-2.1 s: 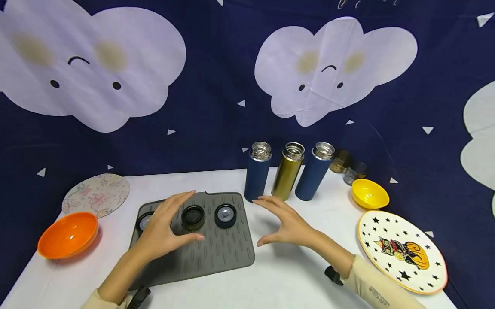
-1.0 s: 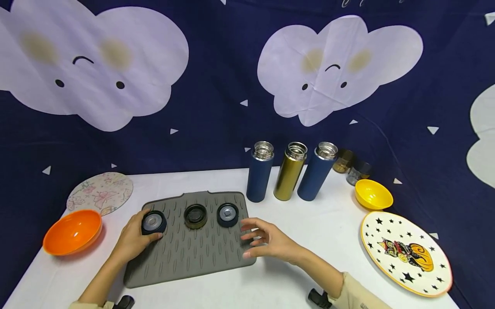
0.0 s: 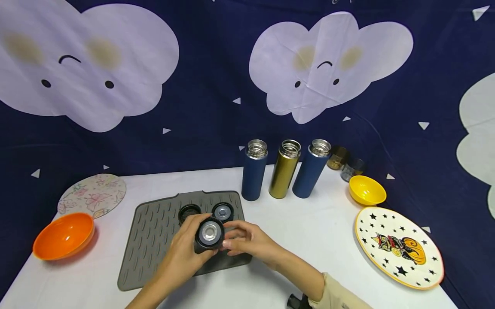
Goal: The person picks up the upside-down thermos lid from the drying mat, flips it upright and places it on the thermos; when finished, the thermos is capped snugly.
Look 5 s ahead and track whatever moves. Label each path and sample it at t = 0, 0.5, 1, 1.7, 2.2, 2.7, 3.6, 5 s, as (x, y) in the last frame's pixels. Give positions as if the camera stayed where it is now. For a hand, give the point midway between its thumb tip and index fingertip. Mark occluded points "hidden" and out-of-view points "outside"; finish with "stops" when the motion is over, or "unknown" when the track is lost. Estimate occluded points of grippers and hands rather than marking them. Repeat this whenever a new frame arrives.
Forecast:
blue thermos lid: (210, 234) (226, 242) (230, 243) (232, 250) (230, 253) (231, 248) (234, 233) (281, 188)
blue thermos: (254, 171) (254, 171) (254, 171) (254, 171) (254, 171) (254, 171) (266, 198) (270, 217)
left hand: (213, 233) (229, 241) (237, 242) (239, 246) (246, 251) (243, 247) (245, 232) (286, 185)
right hand: (224, 234) (220, 239) (225, 240) (230, 250) (229, 259) (258, 182) (264, 190) (268, 207)

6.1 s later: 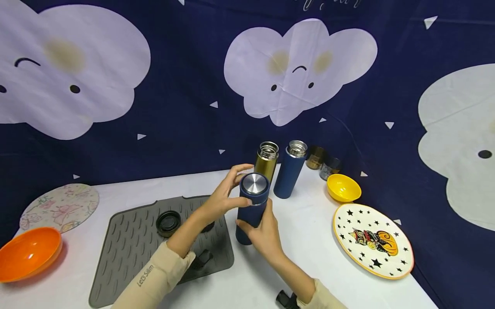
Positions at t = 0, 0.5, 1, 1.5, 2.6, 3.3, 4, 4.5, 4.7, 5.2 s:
blue thermos lid: (254, 188) (253, 186) (254, 187) (254, 188) (251, 190) (248, 189) (248, 190) (248, 194) (245, 196) (250, 175)
blue thermos: (249, 216) (248, 216) (249, 217) (249, 217) (247, 218) (245, 218) (246, 219) (245, 221) (244, 222) (243, 205)
left hand: (256, 184) (257, 187) (259, 184) (260, 185) (264, 194) (262, 194) (260, 191) (261, 205) (253, 209) (221, 194)
right hand: (247, 209) (246, 210) (246, 209) (246, 210) (245, 211) (244, 211) (244, 212) (246, 211) (245, 213) (242, 195)

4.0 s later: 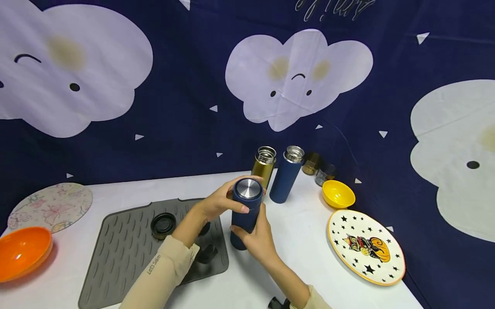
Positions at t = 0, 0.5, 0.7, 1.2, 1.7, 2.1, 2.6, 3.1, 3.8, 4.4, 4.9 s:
blue thermos lid: (247, 192) (248, 196) (246, 198) (249, 178) (235, 152) stops
blue thermos: (244, 221) (244, 223) (242, 224) (241, 208) (228, 180) (226, 180) (231, 178) stops
gold thermos lid: (163, 226) (163, 226) (163, 226) (163, 226) (163, 226) (161, 225) (170, 226) (203, 242) (215, 239) (219, 249) (220, 244)
left hand: (258, 194) (259, 208) (252, 211) (219, 196) (159, 217) (167, 221) (177, 226) (209, 243) (209, 232) (226, 253) (230, 245)
right hand: (242, 215) (243, 214) (242, 216) (239, 198) (231, 173) (233, 176) (228, 199) (206, 234) (221, 237) (227, 256) (230, 244)

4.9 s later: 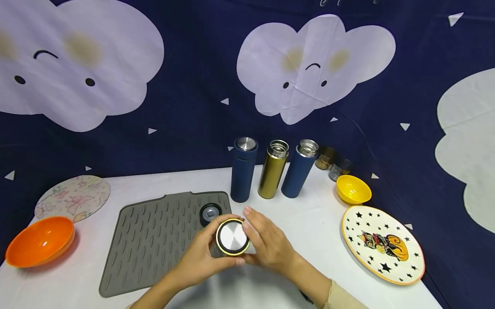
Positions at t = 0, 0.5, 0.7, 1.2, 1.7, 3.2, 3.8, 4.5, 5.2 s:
gold thermos lid: (232, 238) (226, 226) (226, 223) (226, 203) (252, 183) (269, 187) stops
gold thermos: (272, 170) (273, 169) (273, 169) (272, 189) (263, 213) (260, 222) (261, 219) (259, 225) (260, 220)
left hand: (241, 240) (235, 228) (234, 223) (233, 204) (258, 183) (278, 186) stops
right hand: (242, 238) (275, 168) (273, 166) (270, 187) (259, 210) (261, 211) (258, 213) stops

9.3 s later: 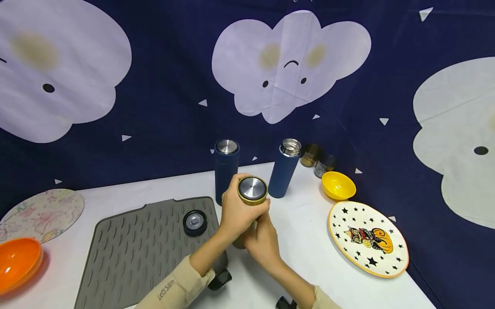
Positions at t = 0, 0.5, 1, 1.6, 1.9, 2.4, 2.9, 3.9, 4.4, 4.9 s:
left hand: (263, 189) (260, 188) (263, 198) (262, 199) (262, 196) (260, 190) (253, 195) (253, 195) (255, 197) (258, 184)
right hand: (247, 218) (242, 217) (243, 215) (240, 205) (240, 203) (241, 213) (239, 206) (237, 208) stops

